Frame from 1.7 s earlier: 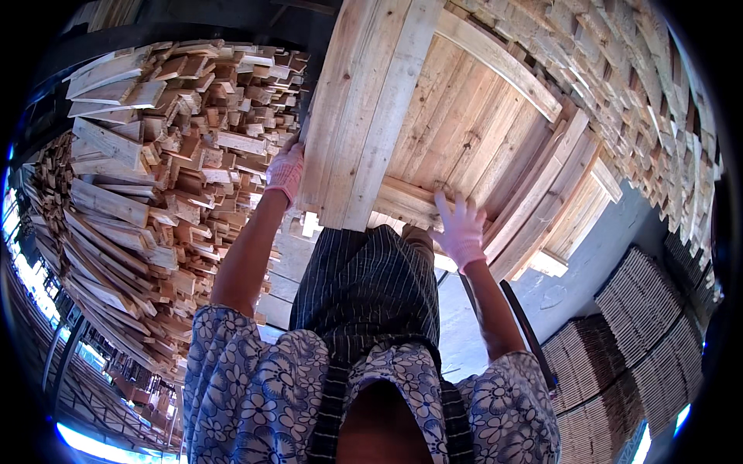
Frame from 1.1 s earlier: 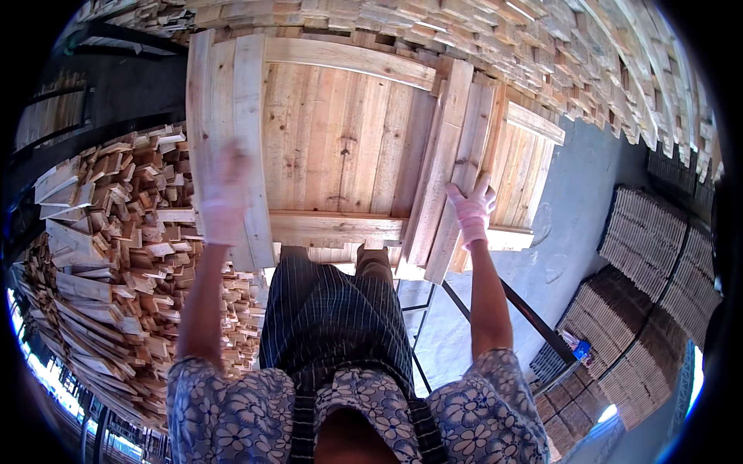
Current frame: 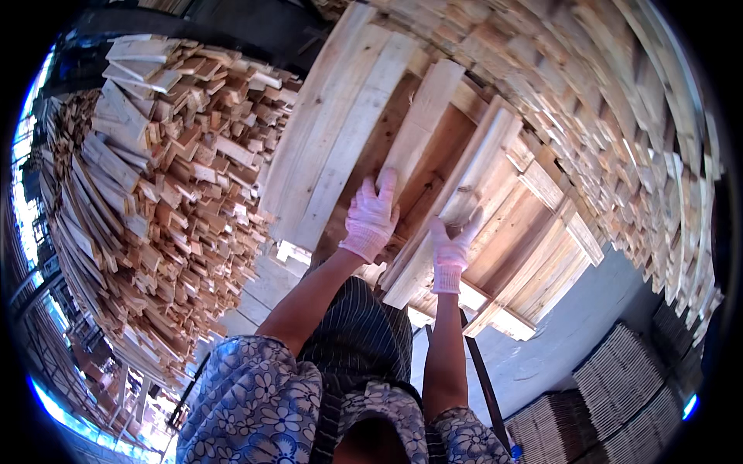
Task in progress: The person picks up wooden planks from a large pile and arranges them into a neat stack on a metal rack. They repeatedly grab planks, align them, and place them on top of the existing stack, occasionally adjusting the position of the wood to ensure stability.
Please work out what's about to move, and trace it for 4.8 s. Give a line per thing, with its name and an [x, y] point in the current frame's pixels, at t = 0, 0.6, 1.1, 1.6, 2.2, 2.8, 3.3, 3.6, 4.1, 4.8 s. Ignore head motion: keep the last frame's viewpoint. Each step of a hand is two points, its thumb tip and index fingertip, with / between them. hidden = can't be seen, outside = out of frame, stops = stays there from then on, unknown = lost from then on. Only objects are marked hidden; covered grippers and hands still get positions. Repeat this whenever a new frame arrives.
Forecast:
pale wooden plank: [397, 162] [359, 141] [359, 141] [359, 141] [359, 141] hidden hidden hidden hidden hidden
small bunch of wooden planks: [453, 200] [407, 169] [416, 178] [403, 171] stops
narrow wooden slat: [522, 264] [522, 264] [522, 264] [522, 264] [501, 221] hidden hidden hidden hidden hidden
bundle of wooden planks: hidden hidden hidden hidden hidden [130, 70] [135, 75] [141, 63] [146, 64] [170, 73]
left hand: [397, 209]/[392, 171] [331, 94]/[314, 80] [333, 97]/[303, 81] [320, 86]/[296, 73] [264, 152]/[256, 130] [196, 108]/[184, 97] [157, 104]/[136, 115] [152, 73]/[131, 87] [149, 76]/[158, 85] [177, 88]/[195, 97]
right hand: [434, 220]/[482, 214] [385, 190]/[440, 184] [398, 194]/[435, 173] [502, 148]/[513, 120] [483, 222]/[515, 219] [262, 96]/[258, 75] [155, 41]/[165, 34] [159, 37]/[180, 20] [171, 49]/[174, 43] [199, 47]/[219, 43]

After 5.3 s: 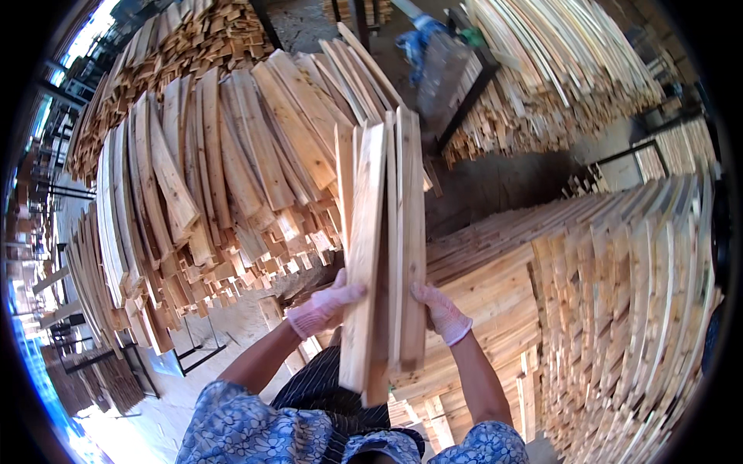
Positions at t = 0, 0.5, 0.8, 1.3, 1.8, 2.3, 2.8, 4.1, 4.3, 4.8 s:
bundle of wooden planks: [381, 249] [463, 374] [483, 424] [484, 438] [463, 362] [474, 386] [475, 402] [470, 376] stops
long wooden plank: hidden hidden hidden hidden [456, 357] [468, 351] [478, 370] [488, 403] [440, 335] [426, 266]
left hand: [358, 263]/[357, 254] [451, 400]/[442, 352] [471, 420]/[475, 402] [428, 344]/[436, 318] [433, 344]/[443, 327] [438, 358]/[461, 336] [452, 376]/[474, 358] [459, 409]/[481, 388] [435, 331]/[446, 294] [437, 256]/[442, 243]
right hand: [415, 264]/[409, 250] [461, 397]/[469, 388] [479, 436]/[492, 443] [466, 444]/[482, 448] [462, 373]/[462, 367] [476, 378]/[500, 387] [479, 401]/[498, 407] [484, 395]/[499, 399] [484, 385]/[497, 387] [479, 388]/[490, 392]

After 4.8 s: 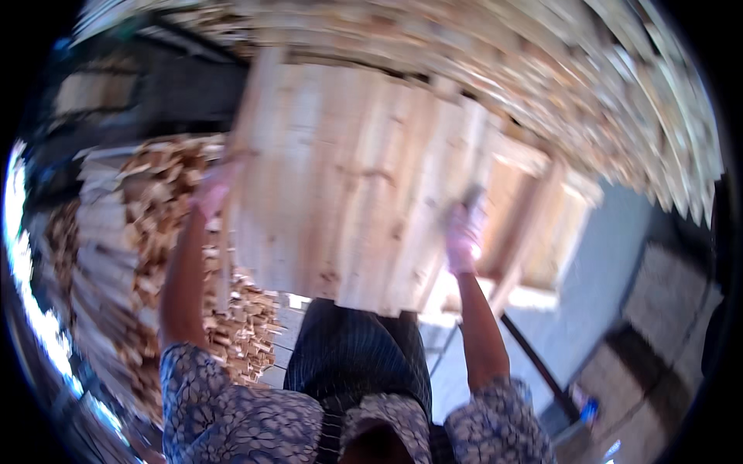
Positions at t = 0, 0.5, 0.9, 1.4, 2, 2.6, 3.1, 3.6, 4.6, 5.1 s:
long wooden plank: [232, 186] [310, 222] [294, 240] [300, 237] stops
bunch of tan planks: hidden hidden hidden [95, 232] [99, 247] [135, 295] [217, 268] [369, 212] [372, 235] [268, 287]
yellowish wooden plank: hidden hidden hidden hidden hidden hidden hidden [522, 237] [527, 215] [440, 227]
left hand: [240, 164]/[240, 148] [298, 223]/[274, 197] [319, 233]/[286, 215] [158, 227]/[135, 213] [147, 229]/[121, 221] [215, 335]/[192, 329] [252, 306]/[250, 290] [385, 262]/[351, 236] [389, 255]/[345, 225] [315, 305]/[309, 292]
right hand: [451, 204]/[477, 193] [485, 215]/[501, 202] [476, 206]/[488, 185] [225, 261]/[213, 249] [122, 211]/[116, 182] [183, 296]/[187, 270] [271, 307]/[282, 274] [502, 273]/[527, 258] [484, 229]/[494, 211] [425, 253]/[455, 213]

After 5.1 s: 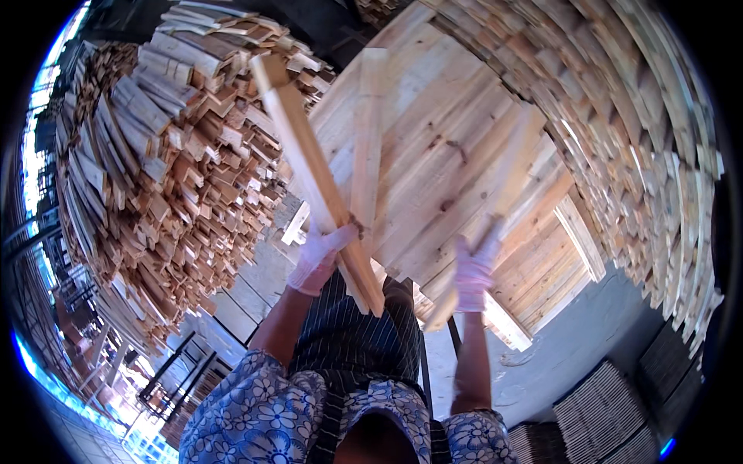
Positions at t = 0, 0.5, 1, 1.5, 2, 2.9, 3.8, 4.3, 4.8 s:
bunch of tan planks: [319, 186] [302, 251] [338, 225] [325, 231] [333, 248] [368, 190] [343, 173] [328, 163] [328, 163]
yellowish wooden plank: [490, 218] [384, 165] [478, 87] [480, 73] [441, 60] stops
large bundle of pale planks: hidden hidden hidden hidden hidden hidden [95, 221] [107, 241] [122, 240]
left hand: [350, 228]/[346, 215] [307, 252]/[314, 249] [365, 241]/[368, 234] [357, 250]/[359, 240] [365, 266]/[362, 254] [381, 241]/[372, 221] [100, 224]/[104, 244] [133, 264]/[117, 273] [112, 279]/[132, 260]
right hand: [460, 237]/[500, 217] [382, 193]/[398, 157] [504, 128]/[494, 92] [510, 116]/[502, 82] [483, 175]/[478, 144] [418, 255]/[421, 221] [110, 219]/[122, 186] [132, 259]/[142, 226] [126, 221]/[140, 221]

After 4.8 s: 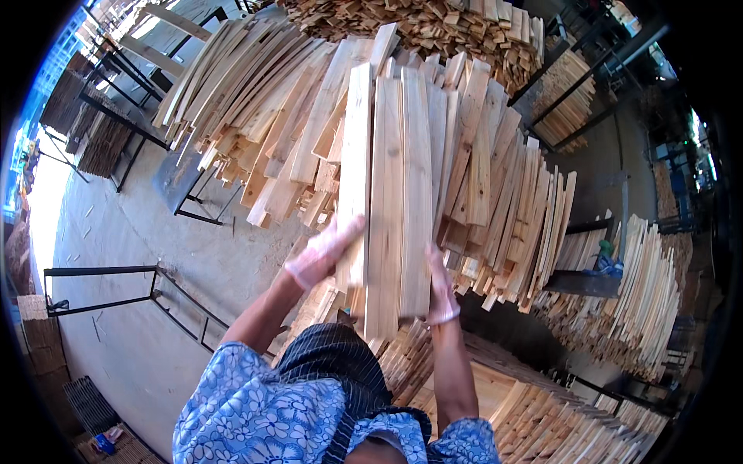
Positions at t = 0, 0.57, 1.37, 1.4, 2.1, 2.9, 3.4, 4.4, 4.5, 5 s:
large bundle of pale planks: [389, 197] [411, 246] [433, 432] [434, 429] [450, 419] [450, 419] [450, 419] [450, 419] [450, 419] [442, 412]
whitish wooden plank: hidden hidden hidden hidden [440, 428] [392, 458] [399, 452] [414, 455] [418, 460] [409, 460]
few wooden planks: hidden hidden hidden hidden outside outside outside [394, 461] stops
bunch of narrow planks: hidden hidden hidden hidden hidden hidden hidden [451, 451] [451, 451] [435, 438]
left hand: [360, 218]/[362, 213] [388, 281]/[393, 247] [443, 429]/[464, 407] [440, 429]/[465, 408] [416, 434]/[433, 437] outside [384, 458]/outside [395, 459]/[419, 458] [396, 462]/[421, 460] [442, 405]/[472, 389]
right hand: [432, 251]/[413, 240] [453, 309]/[438, 291] [431, 444]/[426, 440] [428, 444]/[423, 441] outside outside outside [395, 459]/outside [399, 459]/outside [431, 421]/[425, 434]

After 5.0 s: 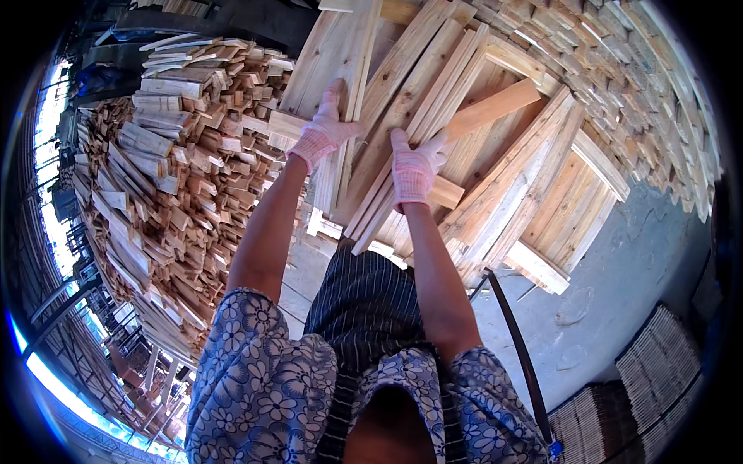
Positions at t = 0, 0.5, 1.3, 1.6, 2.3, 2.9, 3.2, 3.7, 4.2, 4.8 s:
large bundle of pale planks: [377, 122] [379, 110] [416, 105] [416, 105] [405, 93] [383, 80] [408, 93] [502, 197] [513, 168] [435, 114]
bunch of narrow planks: [420, 133] [554, 224] [577, 241] [588, 242] [565, 214] stops
left hand: [360, 125]/[335, 82] [353, 143]/[339, 93] [543, 272]/[550, 218] [568, 272]/[569, 224] [390, 134]/[376, 91] [386, 94]/[378, 50] [396, 130]/[396, 78] [475, 237]/[471, 177] [502, 191]/[512, 156] [436, 139]/[438, 100]
right hand: [396, 139]/[447, 136] [536, 226]/[566, 220] [583, 247]/[584, 226] [584, 242]/[599, 230] [555, 223]/[573, 209] [547, 286]/[554, 266] [556, 286]/[558, 268] [485, 217]/[521, 186] [587, 224]/[608, 219] [579, 239]/[590, 228]

